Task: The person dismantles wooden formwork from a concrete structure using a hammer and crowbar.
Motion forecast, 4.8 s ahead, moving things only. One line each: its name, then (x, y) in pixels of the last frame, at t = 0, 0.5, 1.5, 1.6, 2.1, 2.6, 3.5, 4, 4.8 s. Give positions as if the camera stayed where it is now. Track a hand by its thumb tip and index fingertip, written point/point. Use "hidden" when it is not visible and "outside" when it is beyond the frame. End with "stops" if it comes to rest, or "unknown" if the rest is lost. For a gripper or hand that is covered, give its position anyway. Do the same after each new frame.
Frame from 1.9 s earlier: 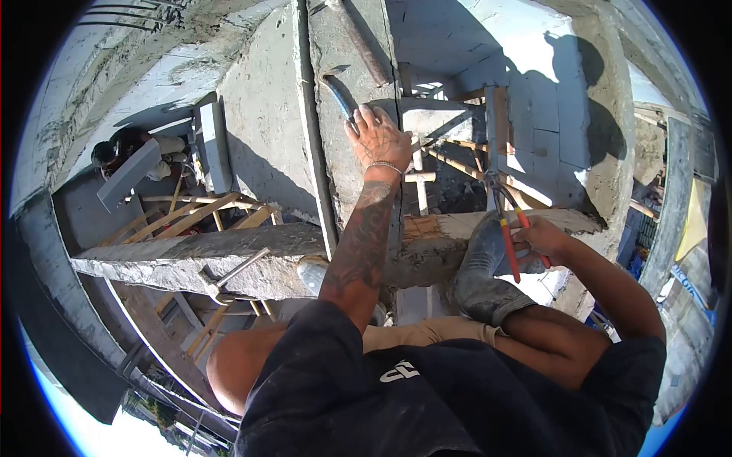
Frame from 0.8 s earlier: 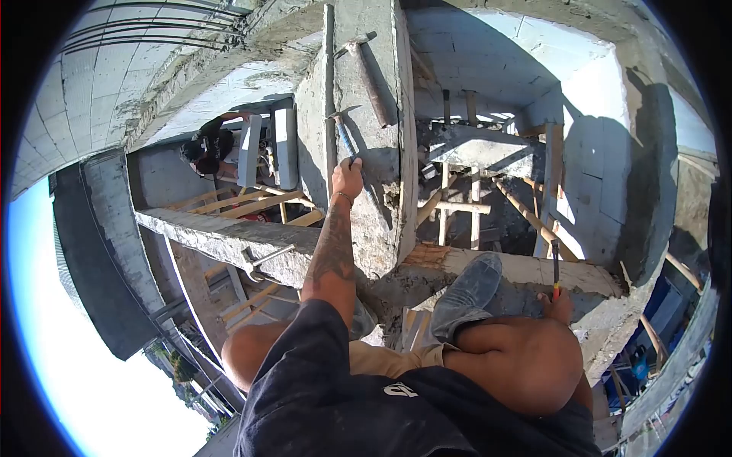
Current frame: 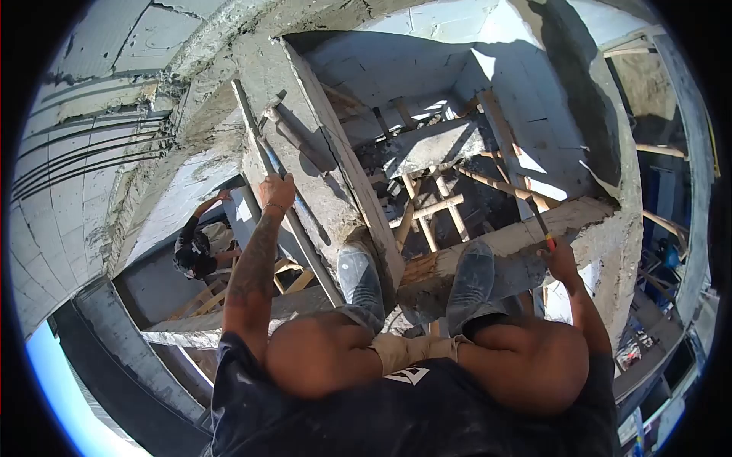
red-handled pincers: (547, 234) (593, 335) (515, 239) (507, 241) (509, 233) (493, 251) (489, 257) (552, 217) (584, 232)
left hand: (289, 174)/(281, 183) (305, 173)/(290, 184) (459, 263)/(463, 258) (464, 262)/(468, 257) (461, 259)/(465, 257) (461, 258)/(461, 253) (458, 254)/(465, 250) (442, 225)/(437, 225) (527, 235)/(532, 234)
right hand: (538, 254)/(549, 245) (579, 339)/(579, 342) (511, 260)/(509, 262) (504, 258)/(500, 258) (504, 256)/(506, 245) (500, 259)/(501, 256) (503, 264)/(506, 263) (546, 234)/(548, 251) (585, 246)/(587, 257)

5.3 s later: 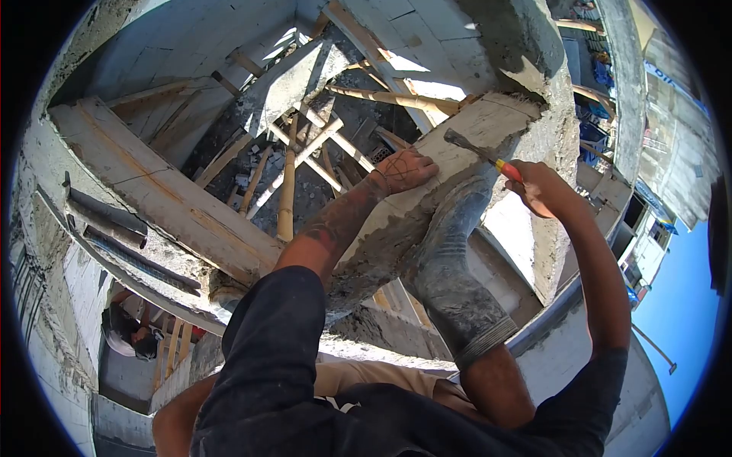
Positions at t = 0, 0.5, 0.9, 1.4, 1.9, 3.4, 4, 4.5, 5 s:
red-handled pincers: (500, 166) (477, 174) (471, 179) (485, 174) (493, 183) (558, 190) (565, 171) (540, 100) (535, 101)
left hand: (425, 176)/(430, 170) (423, 172)/(427, 165) (421, 172)/(426, 165) (425, 166)/(428, 160) (423, 167)/(417, 160) (516, 114)/(522, 109) (489, 115)/(490, 110) (384, 173)/(374, 159) (385, 205)/(371, 194)
right hand: (510, 182)/(513, 176) (500, 182)/(502, 174) (489, 192)/(495, 189) (491, 191)/(510, 189) (497, 199)/(511, 197) (558, 199)/(542, 199) (566, 177)/(558, 174) (553, 115)/(556, 111) (540, 115)/(553, 115)

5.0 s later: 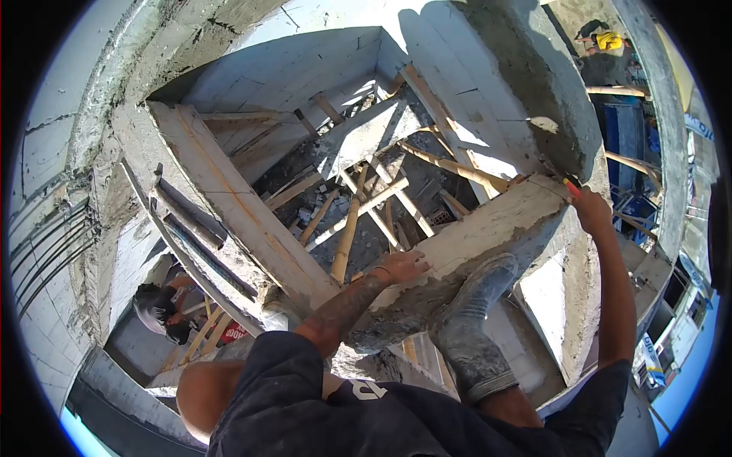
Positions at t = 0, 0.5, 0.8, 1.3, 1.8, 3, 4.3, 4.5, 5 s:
red-handled pincers: (568, 185) (573, 239) (557, 236) (219, 296) (197, 304) (210, 277) (232, 301) (233, 297) (137, 211)
left hand: (428, 266)/(419, 255) (432, 250)/(423, 238) (389, 240)/(384, 219) (219, 277)/(231, 266) (200, 287)/(202, 287) (218, 271)/(217, 267) (241, 292)/(240, 295) (244, 291)/(243, 292) (141, 197)/(141, 203)
right hand: (571, 199)/(583, 198) (576, 254)/(581, 265) (562, 256)/(568, 267) (245, 318)/(254, 300) (274, 290)/(287, 253) (261, 286)/(269, 260) (253, 330)/(259, 310) (252, 329)/(257, 307) (252, 309)/(255, 288)

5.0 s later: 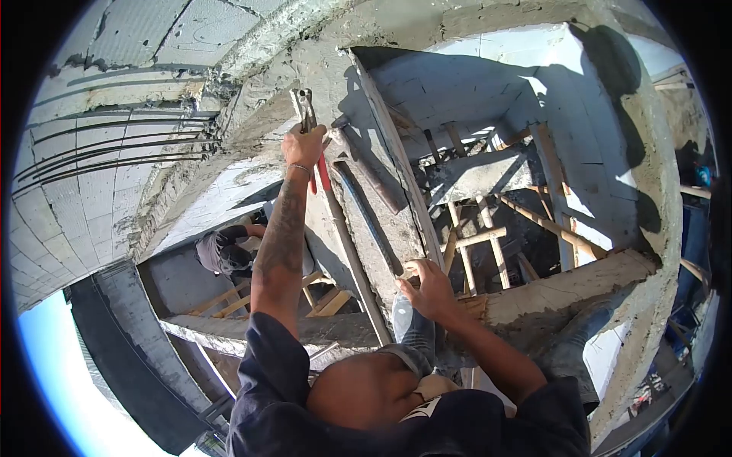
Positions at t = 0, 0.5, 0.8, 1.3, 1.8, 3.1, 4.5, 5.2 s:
red-handled pincers: (312, 139) (321, 87) (323, 95) stops
blue steel crowbar: (368, 217) (368, 217) (365, 232) (381, 240) (549, 243) (399, 81) (340, 74) (425, 97)
left hand: (324, 129)/(313, 136) (336, 94)/(313, 92) (355, 188)/(330, 182) (389, 243)/(396, 257) (431, 266)/(427, 257) (448, 190)/(417, 170) (349, 71)/(348, 80) (425, 177)/(389, 148)
right hand: (404, 283)/(413, 264) (384, 268)/(392, 255) (373, 264)/(381, 256) (385, 296)/(395, 275) (519, 257)/(515, 261) (366, 78)/(376, 94) (383, 71)/(386, 59) (435, 63)/(459, 66)

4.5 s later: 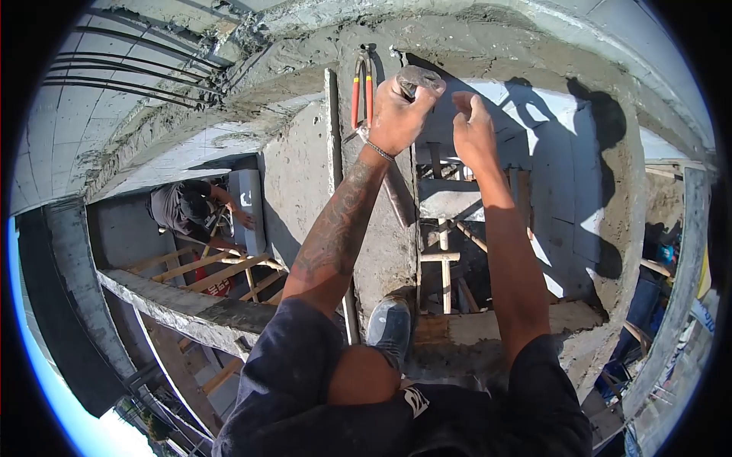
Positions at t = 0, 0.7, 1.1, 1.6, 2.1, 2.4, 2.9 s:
blue steel crowbar: (417, 83) (476, 136) (432, 122) (438, 114) (445, 107) (436, 104) hidden
left hand: (441, 90)/(433, 96) (438, 201)/(415, 164) (458, 198)/(436, 170) (458, 184)/(434, 167) (443, 179)/(430, 177) stops
right hand: (456, 99)/(459, 88) (505, 114)/(521, 125) (441, 111)/(443, 111) (430, 86)/(433, 85) (451, 96)/(463, 94) (434, 86)/(442, 82) (402, 82)/(411, 73)

